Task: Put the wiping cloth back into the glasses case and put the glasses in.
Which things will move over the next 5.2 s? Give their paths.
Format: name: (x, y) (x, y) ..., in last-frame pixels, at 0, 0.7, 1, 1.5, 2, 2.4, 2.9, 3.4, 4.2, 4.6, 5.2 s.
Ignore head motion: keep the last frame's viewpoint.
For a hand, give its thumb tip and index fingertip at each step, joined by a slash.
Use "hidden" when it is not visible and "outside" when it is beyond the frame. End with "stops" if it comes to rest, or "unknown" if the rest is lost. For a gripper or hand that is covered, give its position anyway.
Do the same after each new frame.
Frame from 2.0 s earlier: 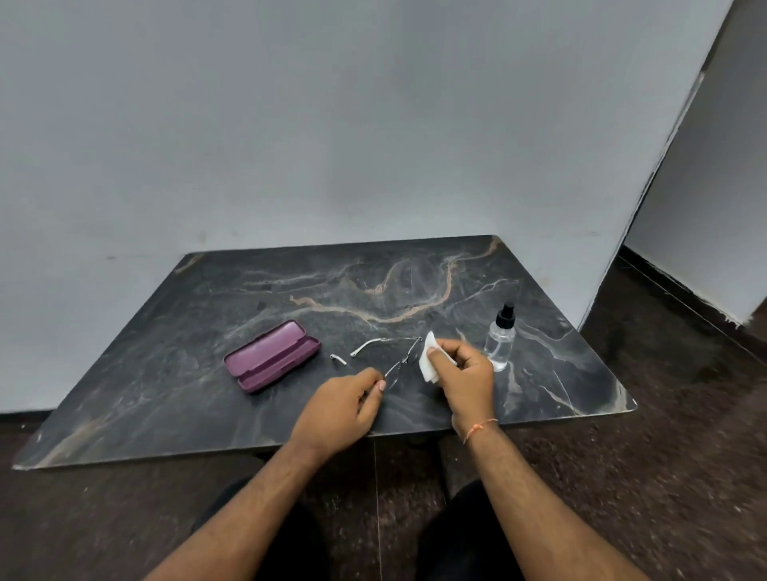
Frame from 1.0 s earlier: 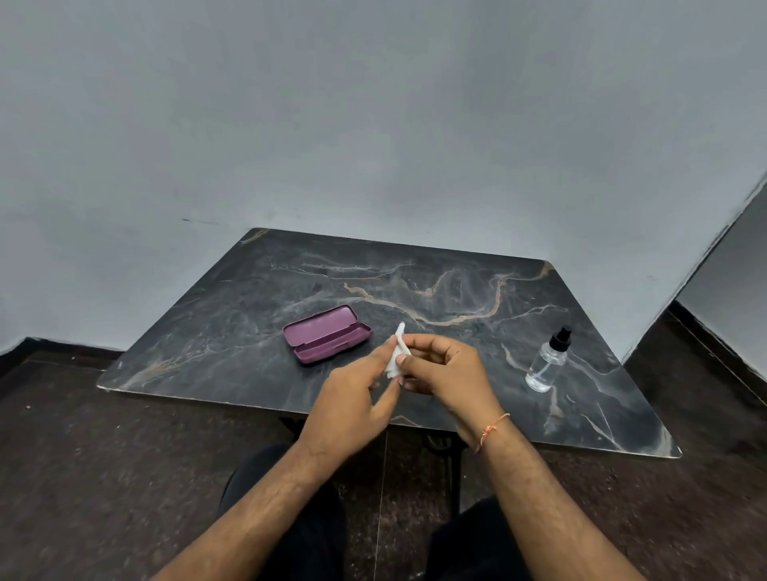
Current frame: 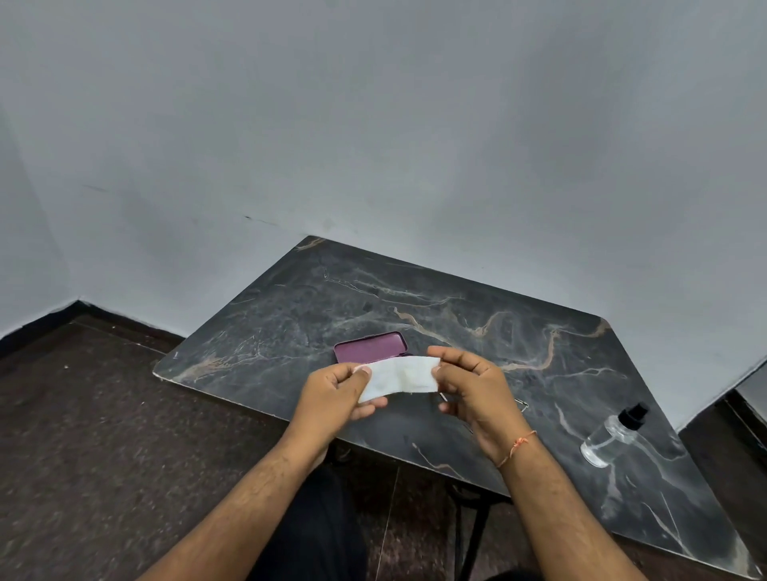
purple glasses case: (372, 355) (372, 355) (372, 355) (374, 365) stops
white wiping cloth: (398, 376) (385, 361) (381, 365) (376, 374) stops
thin metal-framed glasses: (501, 414) (501, 414) (501, 414) (501, 414) (501, 414) (501, 414) (501, 414) (515, 429) (507, 419) stops
left hand: (367, 368)/(378, 371) (362, 360)/(354, 368) (357, 371)/(349, 376) (342, 376)/(331, 358) (347, 377)/(340, 364) (347, 363)/(339, 363) (447, 425)/(433, 408) (483, 448)/(461, 410) (455, 416)/(454, 393) (454, 414)/(454, 392) (450, 411)/(461, 407)
right hand: (434, 374)/(427, 355) (404, 357)/(411, 344) (400, 364)/(404, 348) (398, 381)/(398, 368) (416, 379)/(412, 385) (451, 365)/(449, 356) (527, 405)/(523, 395) (533, 432)/(531, 417) (529, 436)/(529, 426) (530, 435)/(528, 428) (525, 439)/(523, 432)

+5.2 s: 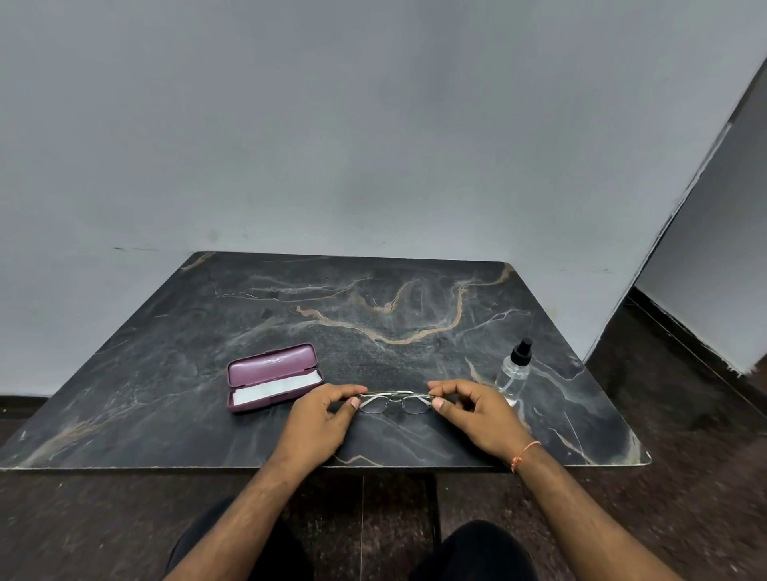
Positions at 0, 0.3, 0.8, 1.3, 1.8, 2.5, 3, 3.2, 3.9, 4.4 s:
purple glasses case: (274, 379) (274, 379) (274, 379) (274, 379) (279, 382) (398, 390) (402, 395) (404, 402) stops
white wiping cloth: (277, 388) (277, 388) (277, 388) (277, 388) (281, 396) (398, 407) (403, 410) (404, 411) hidden hidden
thin metal-framed glasses: (395, 400) (392, 397) (290, 364) (280, 387) (283, 394) (399, 400) (405, 404) (405, 406) hidden hidden
left hand: (357, 399)/(367, 391) (351, 397)/(363, 389) (249, 367)/(256, 360) (237, 390)/(241, 384) (244, 396)/(246, 392) (370, 404)/(356, 354) (376, 430)/(362, 362) (380, 425)/(368, 385) (375, 416)/(367, 396) (378, 422)/(367, 395)
right hand: (434, 403)/(431, 397) (432, 396)/(429, 393) (338, 354)/(335, 356) (316, 371)/(319, 375) (323, 388)/(325, 389) (438, 400)/(449, 378) (436, 434)/(439, 364) (436, 426)/(436, 381) (433, 417)/(436, 386) (428, 411)/(431, 382)

